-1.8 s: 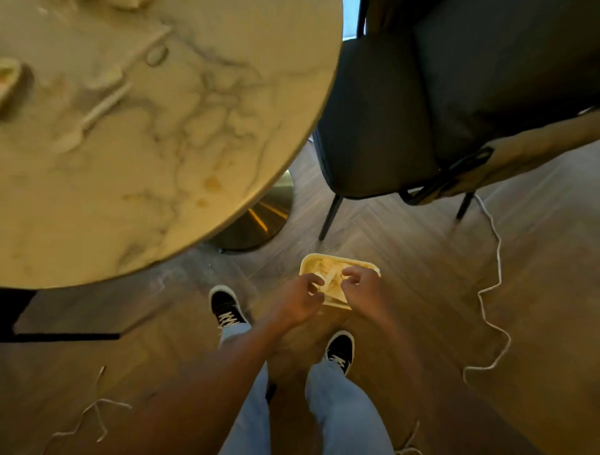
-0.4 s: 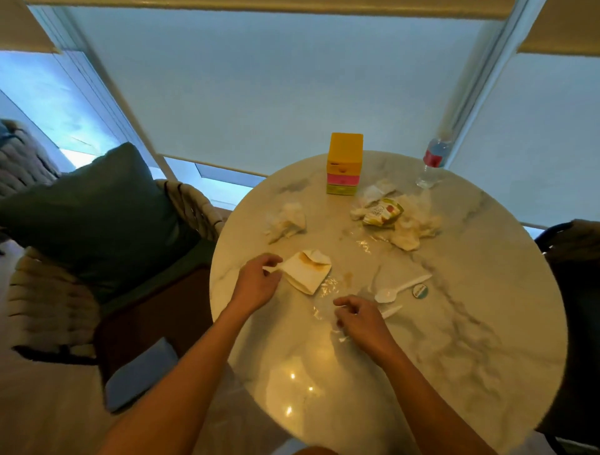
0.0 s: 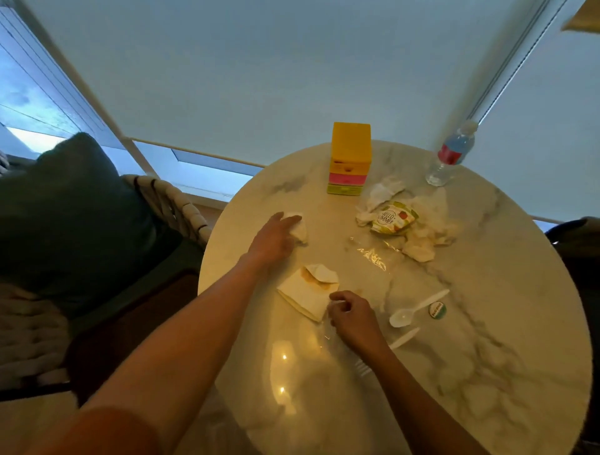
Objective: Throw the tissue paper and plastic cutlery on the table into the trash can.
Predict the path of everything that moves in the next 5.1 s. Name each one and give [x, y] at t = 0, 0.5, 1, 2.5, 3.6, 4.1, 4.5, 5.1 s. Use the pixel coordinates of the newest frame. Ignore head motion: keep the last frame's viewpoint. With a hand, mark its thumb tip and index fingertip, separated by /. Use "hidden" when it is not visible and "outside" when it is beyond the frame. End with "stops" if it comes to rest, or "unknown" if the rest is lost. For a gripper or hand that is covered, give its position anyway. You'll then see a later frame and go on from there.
crumpled white tissue: [297, 230] [296, 249] [300, 276] outside outside outside stops
left hand: [293, 241]/[296, 218] [287, 241]/[290, 236] [291, 264]/[299, 265] outside outside outside outside outside
right hand: [333, 303]/[328, 296] [322, 274]/[330, 267] [311, 277]/[311, 266] outside outside outside outside outside

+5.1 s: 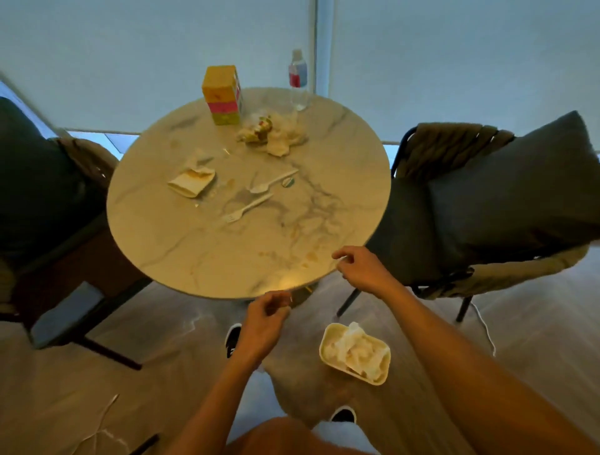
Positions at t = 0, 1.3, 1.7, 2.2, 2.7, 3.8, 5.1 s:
small tissue scrap: hidden [210, 146] [201, 140] [202, 140] [274, 186] hidden hidden
stained crumpled tissue: [277, 146] [277, 146] [281, 136] [283, 142] [329, 189] [379, 354] hidden
left hand: [288, 308]/[291, 295] [206, 143]/[212, 128] [206, 142]/[209, 135] [207, 143]/[210, 133] [279, 191]/[272, 188] [350, 356]/[357, 336] [345, 362]/[347, 357]
right hand: [342, 264]/[331, 257] [216, 139]/[209, 144] [272, 124]/[285, 114] [277, 126]/[279, 128] [336, 178]/[327, 175] [381, 363]/[383, 346] [373, 357]/[370, 347]

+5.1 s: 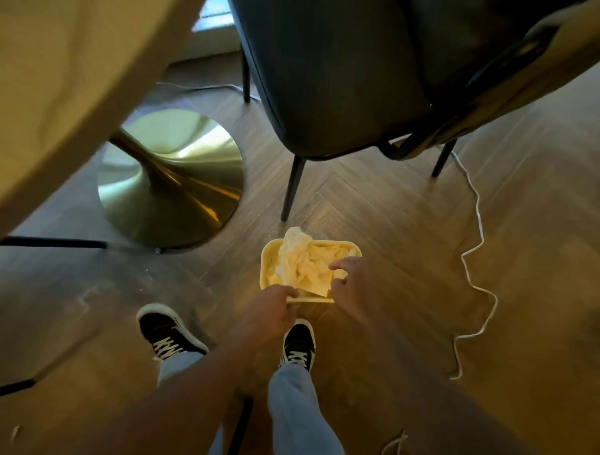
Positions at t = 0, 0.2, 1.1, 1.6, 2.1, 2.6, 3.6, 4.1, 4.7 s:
small crumpled tissue: hidden hidden outside outside outside hidden hidden hidden [306, 277]
thin white tissue: hidden hidden outside outside outside outside hidden outside [346, 266]
right hand: [336, 280]/[329, 266] [323, 282]/[319, 266] unknown

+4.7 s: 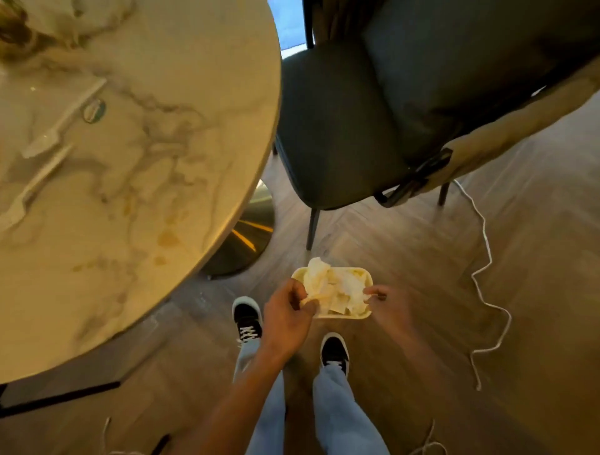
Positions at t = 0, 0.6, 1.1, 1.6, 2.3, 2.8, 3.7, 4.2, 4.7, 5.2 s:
small crumpled tissue: [316, 299] [325, 287] hidden hidden hidden hidden hidden hidden hidden hidden
thin white tissue: [350, 290] [341, 284] [335, 286] hidden hidden hidden hidden hidden hidden hidden
white plastic fork: [33, 188] [33, 188] [33, 188] [33, 188] [33, 188] [29, 176] [89, 209] [310, 301] [302, 282] [312, 291]
white plastic spoon: [64, 120] [64, 120] [64, 120] [64, 120] [64, 120] [61, 120] [180, 144] [368, 285] [340, 287] hidden
left hand: [315, 303]/[309, 301] [329, 306]/[328, 285] [322, 307]/[320, 293] [302, 311]/[301, 297] outside/[0, 254] [3, 181]/[16, 173] [84, 205]/[94, 214] [315, 300]/[313, 310] [304, 285]/[306, 282] [311, 290]/[312, 286]
right hand: [372, 300]/[361, 293] [347, 308]/[347, 289] [350, 306]/[342, 299] [318, 298]/[309, 286] [86, 205]/[80, 204] [63, 121]/[62, 100] [203, 169]/[176, 147] [392, 285]/[393, 272] [345, 290]/[339, 283] [352, 290]/[350, 275]

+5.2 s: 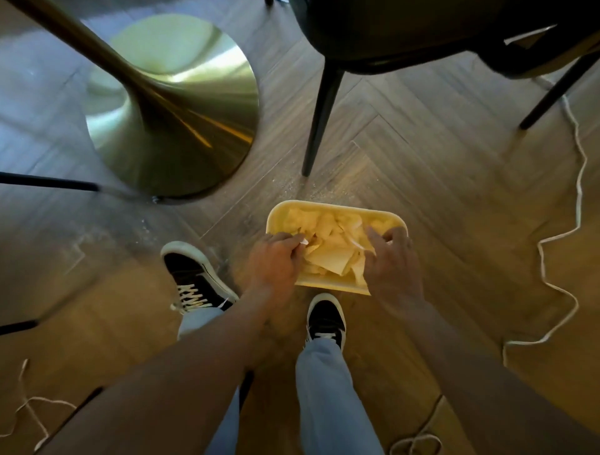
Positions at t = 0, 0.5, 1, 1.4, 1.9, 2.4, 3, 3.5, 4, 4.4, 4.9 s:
small round green and white lid: hidden hidden hidden hidden hidden hidden hidden hidden [386, 241] [370, 256] hidden
clear plastic wrapper: hidden hidden hidden hidden hidden hidden hidden hidden [257, 256] [289, 237] hidden
left hand: [302, 241]/[304, 234] [309, 257]/[310, 226] [193, 363]/[203, 303] unknown
right hand: [373, 249]/[371, 223] [346, 253]/[348, 220] [270, 309]/[272, 242] unknown

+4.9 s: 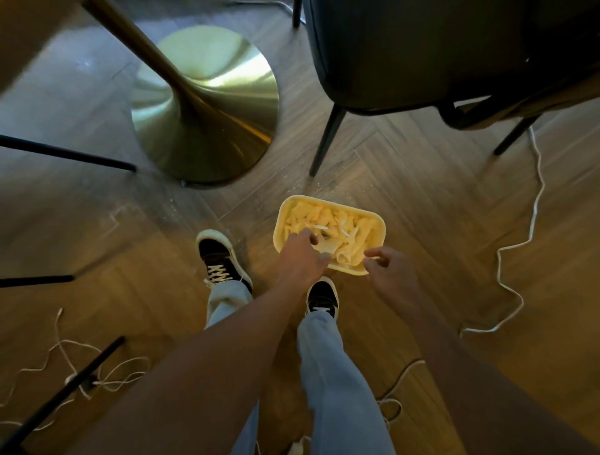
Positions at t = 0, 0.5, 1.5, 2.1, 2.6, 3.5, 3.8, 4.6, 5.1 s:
left hand: [333, 251]/[317, 238] [291, 277]/[289, 265] unknown
right hand: [364, 258]/[362, 252] [352, 232]/[345, 220] unknown

